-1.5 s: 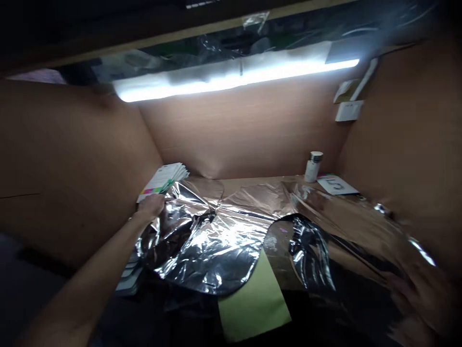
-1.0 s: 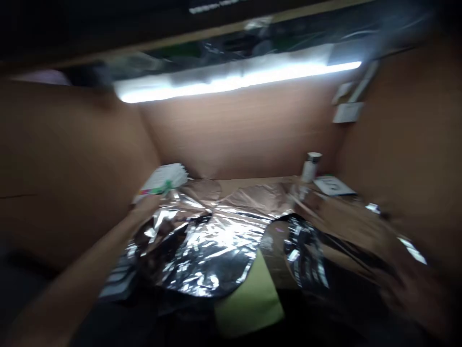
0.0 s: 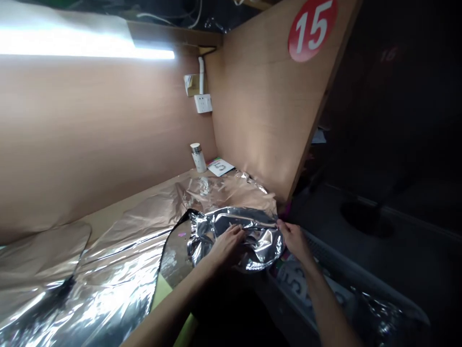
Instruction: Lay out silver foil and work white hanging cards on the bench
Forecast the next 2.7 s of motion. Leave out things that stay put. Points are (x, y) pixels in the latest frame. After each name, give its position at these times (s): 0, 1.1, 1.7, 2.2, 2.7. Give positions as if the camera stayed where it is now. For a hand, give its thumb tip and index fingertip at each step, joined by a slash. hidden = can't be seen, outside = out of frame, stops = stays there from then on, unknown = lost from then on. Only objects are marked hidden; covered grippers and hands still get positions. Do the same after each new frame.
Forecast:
silver foil balloon sheet: (202, 207) (199, 210) (190, 213) (168, 225) (136, 260)
left hand: (246, 247)/(245, 242) (199, 182)/(195, 182) (220, 207)/(211, 194) (192, 201)/(193, 194) (162, 280)/(171, 274)
right hand: (278, 221)/(283, 235) (275, 233)/(277, 240) (228, 186)/(233, 189) (179, 167)/(180, 171) (96, 295)/(105, 282)

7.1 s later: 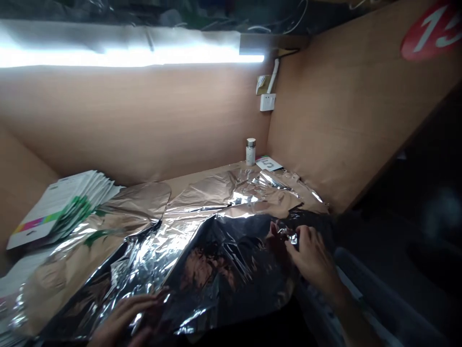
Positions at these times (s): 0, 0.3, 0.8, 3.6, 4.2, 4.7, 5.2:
silver foil balloon sheet: (220, 265) (220, 260) (199, 252) (203, 238) (212, 223) (210, 222) (224, 232)
left hand: (146, 307)/(153, 287) (168, 291)/(153, 309) (138, 267)/(132, 263) (169, 252)/(168, 261) (186, 237)/(182, 230) (204, 237)/(199, 221) (203, 274)/(204, 244)
right hand: (288, 237)/(294, 231) (254, 237)/(254, 219) (227, 218)/(230, 201) (250, 249)/(257, 258) (248, 229)/(247, 233) (224, 240)/(219, 219) (262, 253)/(243, 248)

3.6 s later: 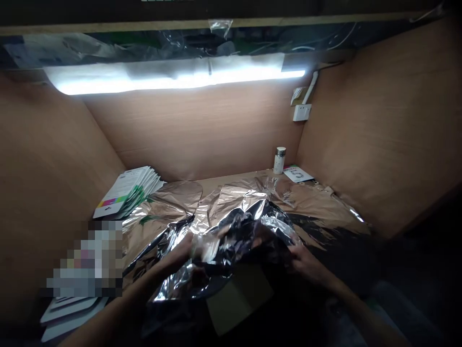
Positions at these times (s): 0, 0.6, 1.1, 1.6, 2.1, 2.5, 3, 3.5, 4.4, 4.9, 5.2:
silver foil balloon sheet: (235, 236) (241, 224) (240, 222) (252, 235) (244, 227) (233, 224) (242, 236) (229, 239) (242, 263) (228, 238) (224, 237)
left hand: (206, 242)/(204, 251) (219, 232)/(214, 226) (234, 236)/(229, 220) (231, 270)/(233, 242) (218, 238)/(214, 248) (220, 226)/(217, 234) (223, 271)/(231, 255) (203, 239)/(208, 231) (218, 300)/(231, 277) (207, 241)/(201, 253) (210, 235)/(206, 241)
right hand: (280, 255)/(286, 266) (276, 236)/(274, 241) (253, 241)/(249, 221) (290, 262)/(270, 254) (282, 230)/(279, 235) (243, 244)/(239, 217) (268, 266)/(264, 269) (252, 240)/(245, 224) (276, 265)/(256, 269) (252, 232)/(256, 237) (249, 230)/(238, 213)

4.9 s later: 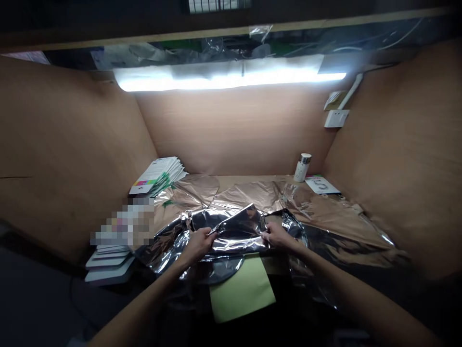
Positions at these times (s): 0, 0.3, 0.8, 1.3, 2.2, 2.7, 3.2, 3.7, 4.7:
silver foil balloon sheet: (237, 234) (234, 232) (236, 234) (241, 246) (239, 235) (239, 234) (253, 264) (246, 259) (243, 246)
left hand: (217, 233)/(210, 242) (221, 228)/(216, 233) (227, 244)/(228, 226) (211, 252)/(213, 254) (232, 233)/(233, 222) (233, 236)/(227, 237) (244, 238)/(249, 236) (235, 221)/(240, 220) (232, 257)/(243, 237)
right hand: (262, 234)/(265, 240) (258, 232)/(251, 213) (248, 245)/(245, 223) (276, 255)/(270, 257) (247, 245)/(248, 227) (268, 239)/(280, 223) (263, 235)/(255, 237) (255, 219)/(245, 215) (249, 235)/(251, 230)

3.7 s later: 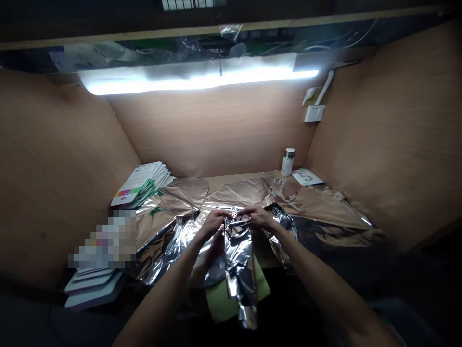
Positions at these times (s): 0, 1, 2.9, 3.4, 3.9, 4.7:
silver foil balloon sheet: (240, 258) (236, 246) hidden hidden (204, 304) (261, 231)
white hanging card with colored stripe: (100, 243) (100, 243) (104, 244) (96, 253) (146, 274) (246, 213)
left hand: (227, 222)/(231, 221) (226, 259)/(236, 237) (109, 245)/(96, 248) (88, 257)/(84, 263) (114, 308)/(114, 315) (243, 244)/(238, 220)
right hand: (246, 218)/(236, 215) (242, 234)/(243, 230) unknown

